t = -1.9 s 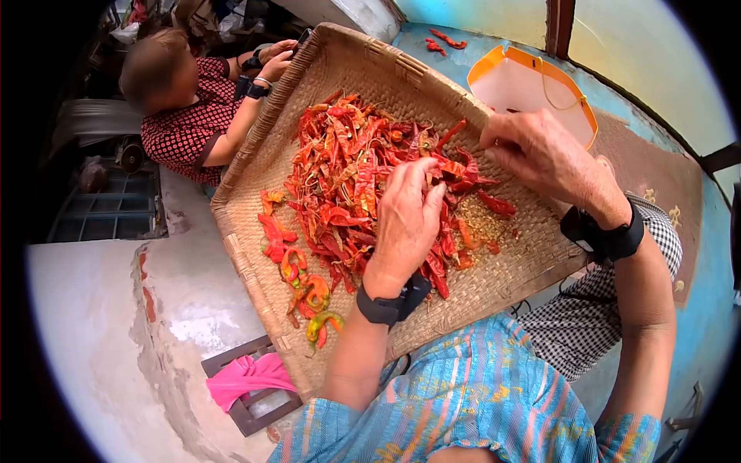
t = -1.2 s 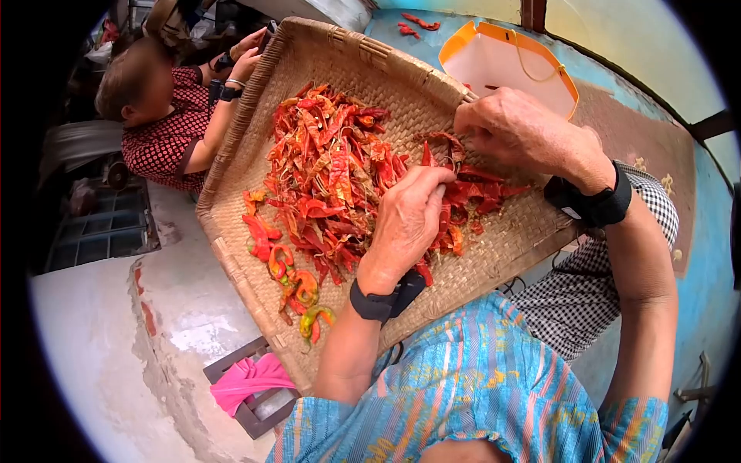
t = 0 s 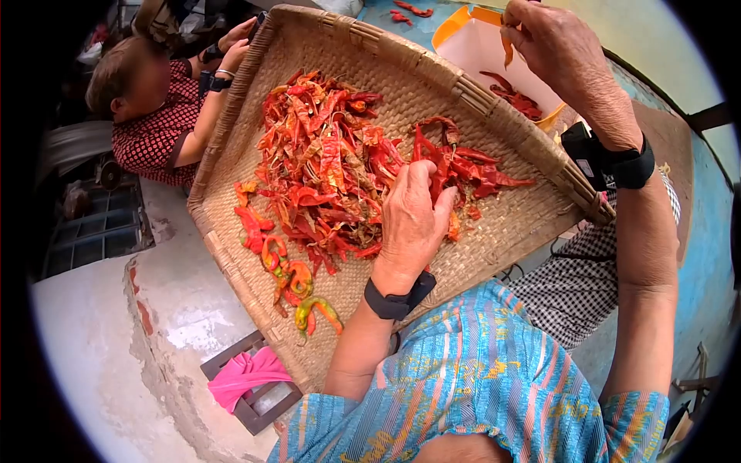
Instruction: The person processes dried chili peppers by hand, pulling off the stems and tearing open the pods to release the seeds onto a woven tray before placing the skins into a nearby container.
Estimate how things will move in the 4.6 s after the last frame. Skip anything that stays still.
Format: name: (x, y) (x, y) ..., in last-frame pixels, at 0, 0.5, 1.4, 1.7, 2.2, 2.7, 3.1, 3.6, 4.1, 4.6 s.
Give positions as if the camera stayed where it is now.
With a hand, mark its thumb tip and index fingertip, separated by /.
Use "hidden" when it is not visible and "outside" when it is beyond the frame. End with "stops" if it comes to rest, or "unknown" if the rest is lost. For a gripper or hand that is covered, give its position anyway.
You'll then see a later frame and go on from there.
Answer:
red dried chili: (417, 142) (417, 142) (418, 143) (418, 139) (468, 45) hidden hidden hidden hidden hidden
pale orange dried chili: hidden hidden hidden hidden hidden hidden (422, 138) (479, 55) hidden hidden
red dried chili: hidden hidden hidden hidden hidden (465, 141) (443, 146) (412, 155) (407, 145) (486, 39)
left hand: (449, 186)/(432, 167) (430, 164)/(418, 153) (433, 177)/(424, 160) (416, 159)/(406, 138) (451, 142)/(444, 124) (448, 152)/(446, 144) (442, 167)/(438, 160) (419, 159)/(416, 156) (415, 149)/(413, 142) (469, 183)/(472, 159)
right hand: (515, 24)/(527, 25) (435, 153)/(430, 138) (501, 44)/(499, 28) (430, 162)/(440, 140) (474, 58)/(481, 52) (488, 64)/(495, 58) (428, 154)/(453, 142) (473, 30)/(484, 35) (441, 153)/(442, 136) (483, 39)/(497, 44)

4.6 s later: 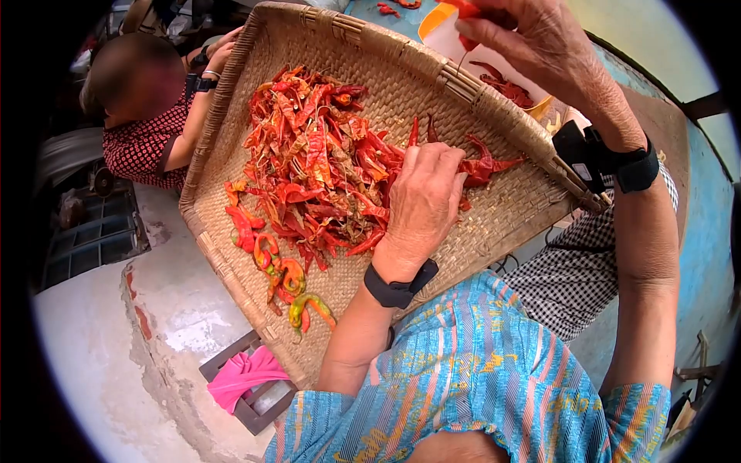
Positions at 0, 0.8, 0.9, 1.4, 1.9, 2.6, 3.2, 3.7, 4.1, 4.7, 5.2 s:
red dried chili: hidden (423, 135) (421, 142) (436, 119) (506, 66) hidden hidden hidden hidden hidden hidden
dark red dried chili: hidden hidden hidden hidden (441, 137) (400, 137) hidden hidden hidden hidden hidden
curved red dried chili: hidden hidden hidden hidden hidden hidden (449, 133) (410, 122) (490, 39) hidden hidden
red dried chili: hidden (467, 168) (467, 168) (467, 168) (467, 168) (467, 168) (467, 168) (467, 168) (478, 168) (419, 105) hidden
red dried chili: hidden hidden hidden hidden hidden hidden hidden hidden hidden (437, 165) (448, 146)
left hand: (457, 172)/(459, 148) (421, 149)/(417, 151) (427, 150)/(422, 153) (422, 149)/(410, 135) (447, 143)/(429, 119) (403, 137)/(391, 119) (442, 150)/(445, 137) (438, 141)/(437, 136) (463, 170)/(467, 149) (406, 139)/(400, 124) (445, 168)/(437, 148)
right hand: (464, 24)/(479, 28) (434, 131)/(437, 112) (421, 152)/(437, 135) (441, 104)/(446, 97) (499, 20)/(502, 13) (421, 154)/(430, 142) (479, 29)/(483, 17) (429, 125)/(432, 111) (499, 22)/(509, 14) (431, 121)/(434, 109) (476, 41)/(485, 30)

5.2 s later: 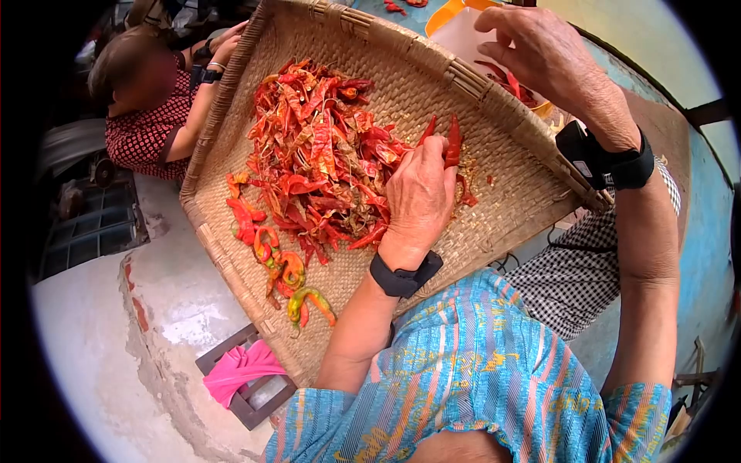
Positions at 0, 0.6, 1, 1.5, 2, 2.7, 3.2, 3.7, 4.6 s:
red dried chili: (454, 141) (447, 77) hidden hidden hidden hidden hidden hidden hidden
red dried chili: hidden hidden hidden (421, 138) (411, 142) (502, 15) hidden hidden hidden
orange-red dried chili: hidden hidden hidden hidden (386, 108) (386, 108) (386, 108) (386, 108) (397, 119)
left hand: (451, 163)/(443, 143) (396, 149)/(383, 126) (398, 151)/(401, 121) (421, 146)/(409, 117) (421, 151)/(401, 110) (421, 156)/(435, 130) (436, 155)/(439, 140) (424, 177)/(424, 154) (386, 119)/(385, 97)
right hand: (486, 37)/(495, 27) (441, 84)/(446, 81) (516, 27)/(526, 22) (439, 115)/(439, 105) (430, 155)/(426, 136) (511, 13)/(520, 13) (457, 136)/(461, 125) (496, 22)/(498, 18) (484, 19)/(488, 22)

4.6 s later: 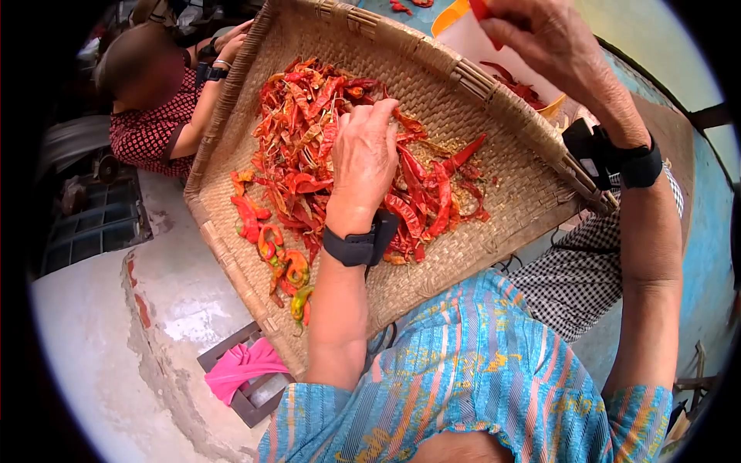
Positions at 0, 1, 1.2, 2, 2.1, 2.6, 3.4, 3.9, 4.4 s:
orange-red dried chili: (404, 119) (406, 97) (455, 36) hidden hidden hidden hidden hidden hidden
long bright red chili: hidden hidden hidden (414, 177) (398, 173) (392, 165) (417, 40) hidden hidden
slender red dried chili: hidden hidden hidden (393, 156) (383, 156) (392, 158) (406, 161) (405, 150) (432, 58)
left hand: (392, 119)/(392, 97) (408, 113)/(410, 92) (391, 138)/(398, 106) (426, 152)/(427, 144) (425, 146)/(415, 134) (419, 152)/(406, 142) (427, 155)/(417, 140) (420, 152)/(409, 139) (451, 159)/(443, 134)
right hand: (491, 21)/(495, 24) (422, 105)/(436, 96) (473, 26)/(485, 25) (457, 102)/(448, 89) (456, 139)/(440, 123) (460, 140)/(465, 136) (469, 64)/(474, 53) (486, 49)/(494, 35) (474, 61)/(473, 52)

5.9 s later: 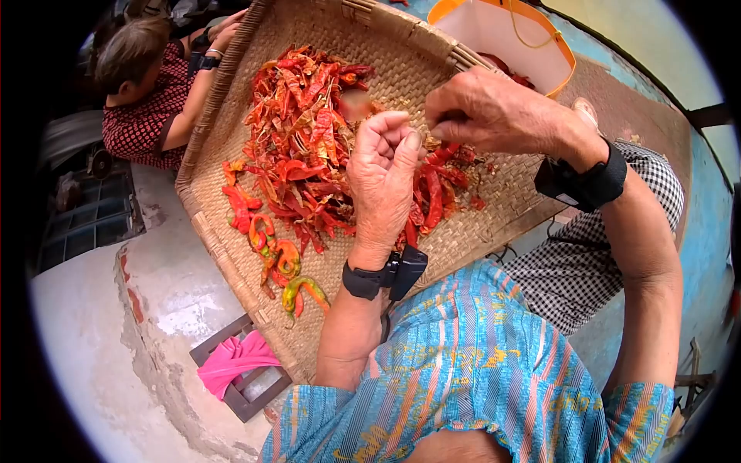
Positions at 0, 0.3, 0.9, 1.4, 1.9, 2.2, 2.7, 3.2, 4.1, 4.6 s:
brownish orange dried chili: (380, 113) (380, 113) (380, 113) (398, 117) (420, 104) (406, 117) (530, 26) hidden hidden hidden
pointed red dried chili: (445, 153) (445, 153) (445, 153) (445, 153) (445, 153) (449, 151) (454, 149) (381, 127) hidden hidden
long red dried chili: hidden hidden hidden hidden hidden hidden hidden hidden (416, 139) (418, 91)
left hand: (421, 130)/(419, 123) (435, 168)/(434, 155) (429, 165)/(426, 155) (391, 120)/(394, 106) (403, 117)/(402, 110) (399, 113)/(396, 101) (435, 154)/(436, 137) (409, 124)/(408, 119) (423, 144)/(410, 127) (405, 111)/(399, 95)
right hand: (437, 128)/(442, 122) outside (451, 141)/(449, 126) (453, 103)/(459, 101) (443, 93)/(450, 93) (428, 129)/(440, 123) outside (431, 133)/(425, 116) (453, 67)/(457, 54) (433, 115)/(451, 120)

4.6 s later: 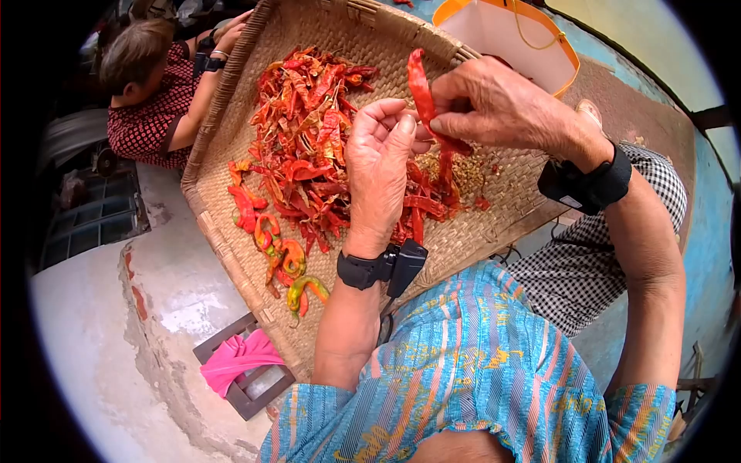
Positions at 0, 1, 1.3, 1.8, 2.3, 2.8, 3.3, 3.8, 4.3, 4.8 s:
dark red dried chili: hidden (439, 107) (521, 17) hidden hidden hidden hidden hidden hidden hidden
red dried chili: hidden (455, 151) (455, 151) (462, 154) (448, 148) (531, 21) hidden hidden hidden hidden
left hand: (410, 113)/(404, 97) (419, 130)/(412, 115) (446, 180)/(437, 167) (439, 181)/(435, 169) (444, 154)/(446, 153) (457, 183)/(449, 168) (441, 169)/(433, 147) (445, 165)/(436, 166) (408, 142)/(404, 136) (434, 211)/(426, 188)
right hand: (438, 117)/(455, 122) (450, 103)/(460, 100) outside (479, 28)/(485, 20) (429, 126)/(440, 122) outside (452, 71)/(455, 62) (449, 103)/(459, 104) (429, 133)/(432, 121) outside

